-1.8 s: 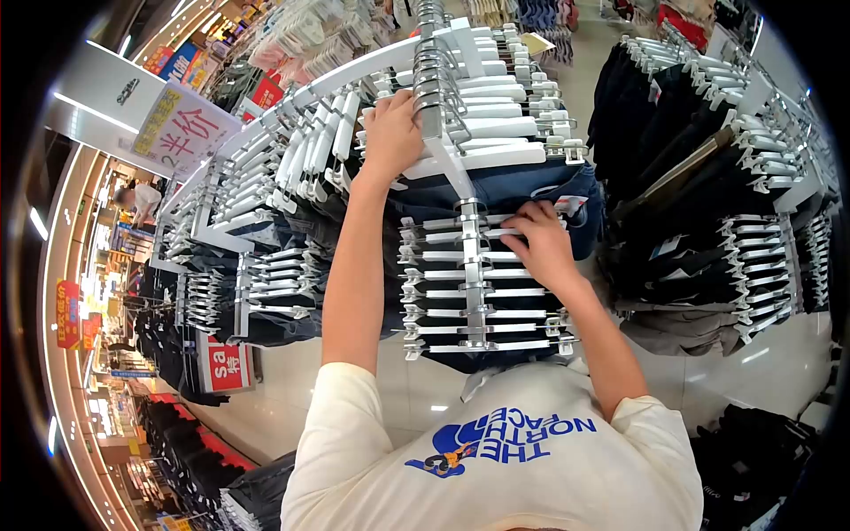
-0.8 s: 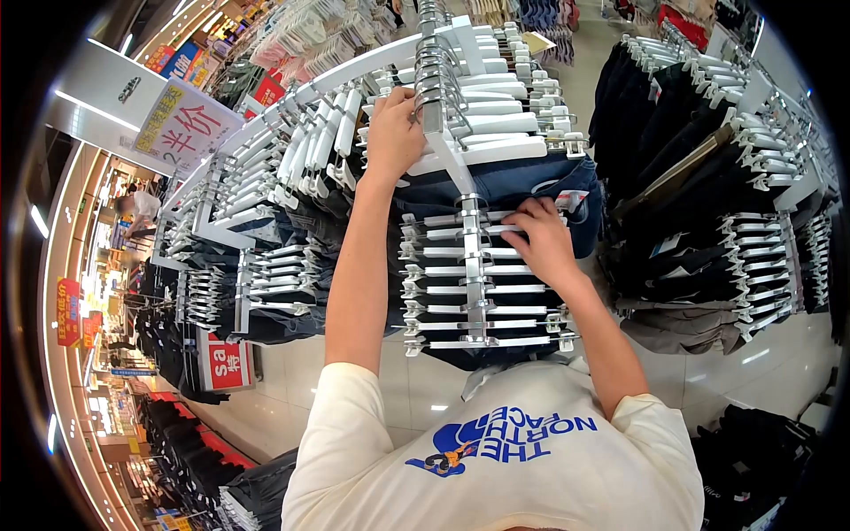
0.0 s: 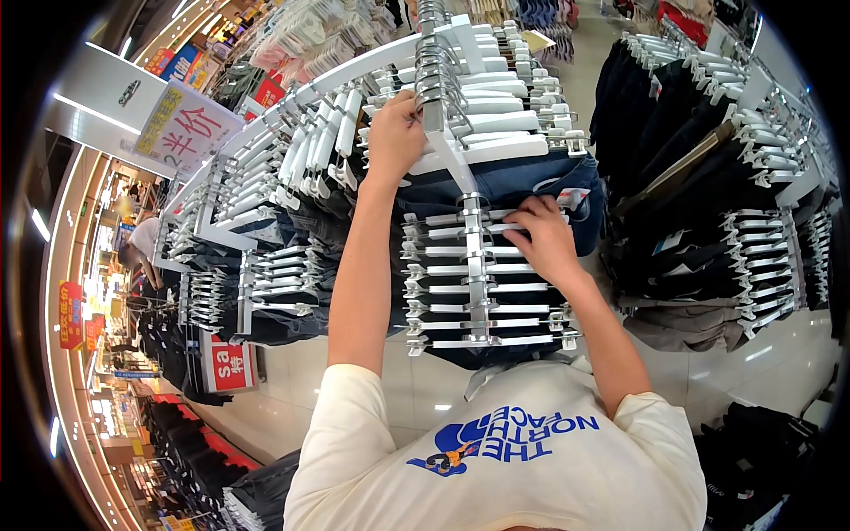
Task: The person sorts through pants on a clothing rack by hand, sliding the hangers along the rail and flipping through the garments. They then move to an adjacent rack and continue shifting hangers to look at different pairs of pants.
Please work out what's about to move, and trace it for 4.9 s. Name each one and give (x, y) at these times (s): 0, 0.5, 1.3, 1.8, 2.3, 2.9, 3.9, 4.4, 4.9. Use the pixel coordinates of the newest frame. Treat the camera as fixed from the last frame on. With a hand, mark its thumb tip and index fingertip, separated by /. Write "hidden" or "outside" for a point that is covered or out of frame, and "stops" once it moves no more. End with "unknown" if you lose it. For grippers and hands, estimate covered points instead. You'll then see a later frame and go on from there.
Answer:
left hand: (420, 115)/(423, 109) (430, 129)/(430, 108) (432, 127)/(427, 115) (438, 127)/(431, 114) (439, 141)/(439, 120) (438, 142)/(438, 121) (441, 159)/(434, 122) (449, 243)/(448, 233) (457, 251)/(458, 236)

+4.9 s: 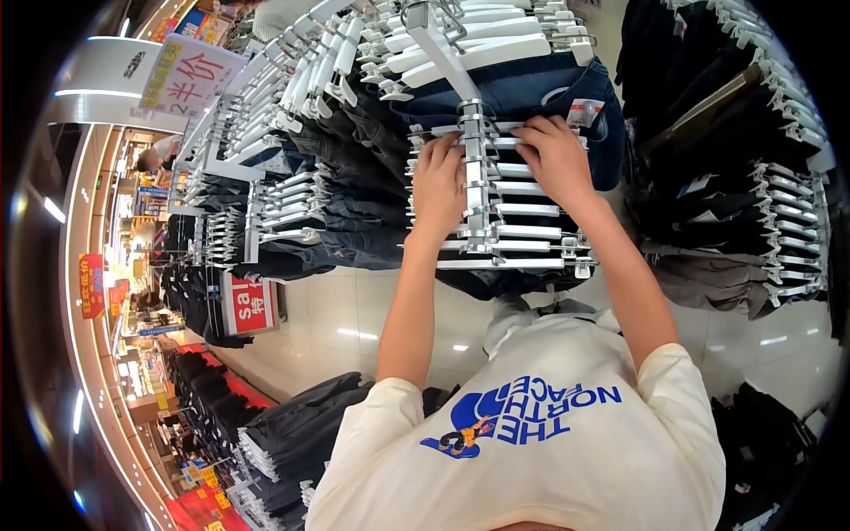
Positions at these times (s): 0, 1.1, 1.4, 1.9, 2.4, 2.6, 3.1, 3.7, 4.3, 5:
left hand: (462, 165)/(463, 150) (461, 178)/(460, 151) (458, 177)/(457, 149) (460, 175)/(453, 147) (468, 176)/(453, 143) (471, 177)/(455, 143) (465, 175)/(459, 145) (464, 173)/(454, 146) (468, 176)/(451, 149) (476, 175)/(446, 145)
right hand: (522, 146)/(516, 132) (521, 142)/(524, 135) (518, 160)/(522, 150) (516, 161)/(521, 151) (524, 182)/(527, 168) (524, 185)/(529, 173) (521, 173)/(529, 166) (526, 202)/(522, 175) (520, 190)/(522, 168) (517, 192)/(520, 167)

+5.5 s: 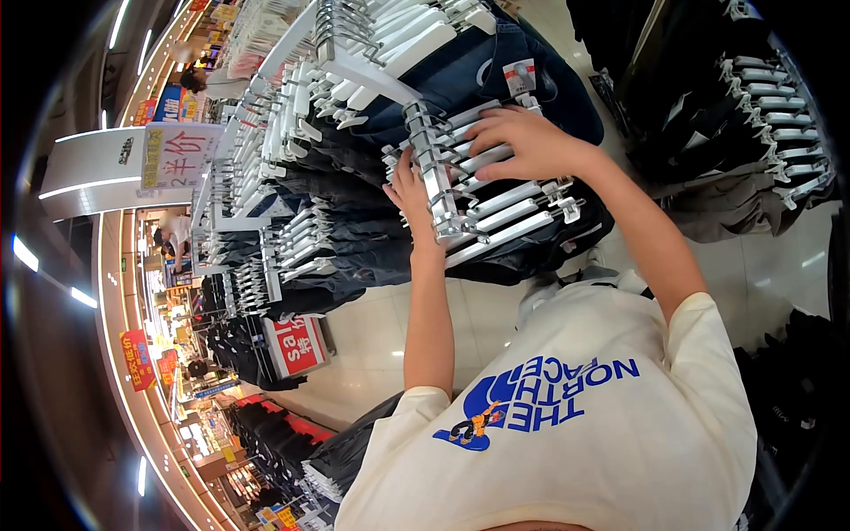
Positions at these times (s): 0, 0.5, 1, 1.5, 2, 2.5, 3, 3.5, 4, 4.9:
left hand: (450, 171)/(423, 155) (438, 176)/(419, 156) (454, 188)/(433, 164) (456, 205)/(440, 177) (447, 197)/(437, 174) (454, 198)/(436, 171) (451, 203)/(429, 176) stops
right hand: (491, 180)/(479, 150) (496, 190)/(484, 163) (499, 208)/(486, 168) (497, 208)/(481, 171) (505, 244)/(482, 181) (495, 230)/(478, 178) (494, 243)/(479, 193) (493, 242)/(482, 192) stops

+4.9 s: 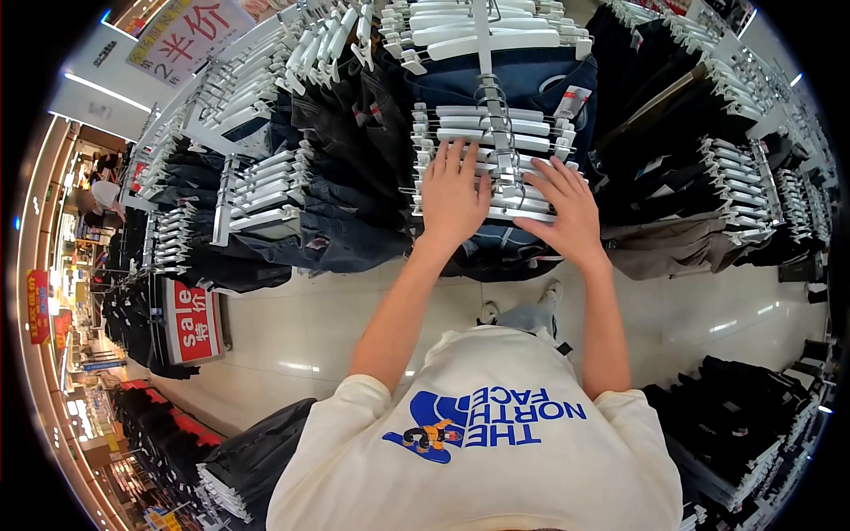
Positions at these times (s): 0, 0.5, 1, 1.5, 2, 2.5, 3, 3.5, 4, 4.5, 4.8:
left hand: (483, 179)/(474, 145) (483, 180)/(475, 146) (482, 181)/(475, 145) (475, 188)/(478, 166) (480, 209)/(473, 185) (487, 215)/(479, 184) (583, 64)/(590, 48) (579, 54)/(572, 19) (582, 56)/(573, 20) (671, 113)/(679, 65) (732, 165)/(741, 155)
right hand: (518, 218)/(529, 176) (520, 220)/(530, 177) (522, 218)/(530, 175) (522, 220)/(534, 175) (530, 222)/(538, 181) (529, 219)/(538, 175) (532, 218)/(538, 175) (593, 213)/(593, 180) (750, 210)/(751, 200) (780, 203)/(777, 194) (756, 179)/(755, 162)

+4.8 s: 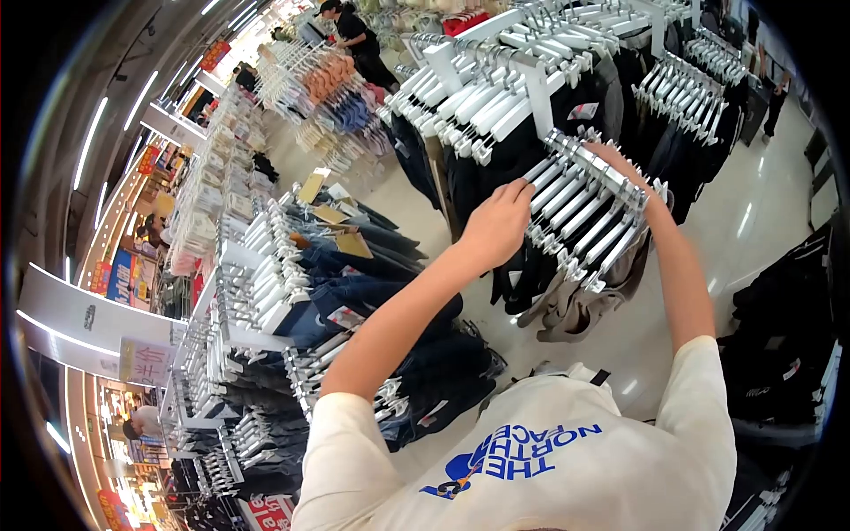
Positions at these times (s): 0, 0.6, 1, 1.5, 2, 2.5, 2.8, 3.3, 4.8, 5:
left hand: (527, 214)/(532, 187) (558, 186)/(548, 170) (558, 189)/(548, 163) (558, 188)/(551, 165) (557, 187)/(546, 162) (558, 188)/(549, 165) (559, 194)/(548, 166) (576, 200)/(550, 176) (578, 202)/(566, 176) (579, 201)/(566, 176)
right hand: (593, 165)/(579, 146) (589, 175)/(581, 148) (589, 179)/(578, 154) (589, 173)/(574, 152) (575, 161)/(568, 148) (580, 163)/(567, 147) (576, 167)/(565, 153) (572, 167)/(562, 158) (562, 154)/(562, 152) (564, 156)/(561, 153)

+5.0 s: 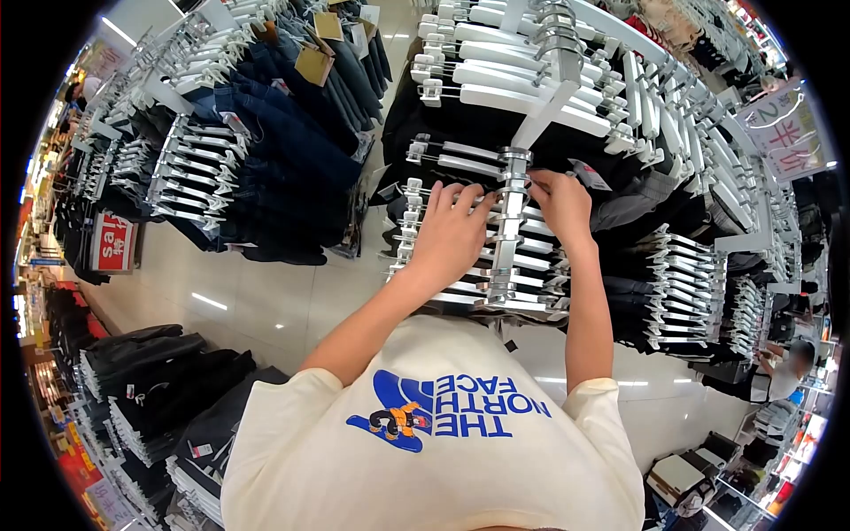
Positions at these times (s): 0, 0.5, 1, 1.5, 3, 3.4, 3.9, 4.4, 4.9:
dark pants on white clip hanger: (505, 251) (505, 251) (505, 251) (505, 251) (498, 259) (492, 255) (486, 243) (492, 249) (493, 247)
left hand: (479, 227)/(494, 198) (471, 229)/(477, 202) (472, 237)/(484, 211) (474, 231)/(484, 208) (474, 263)/(478, 253) (468, 263)/(476, 248) (477, 264)/(472, 229) (462, 265)/(476, 228) (466, 266)/(478, 226)
right hand: (525, 183)/(529, 178) (526, 212)/(531, 203) (531, 192)/(531, 184) (531, 223)/(532, 214) (524, 229)/(531, 222) (529, 246)/(533, 236) (530, 255)/(538, 246) (534, 277)/(543, 263) (528, 277)/(535, 270)

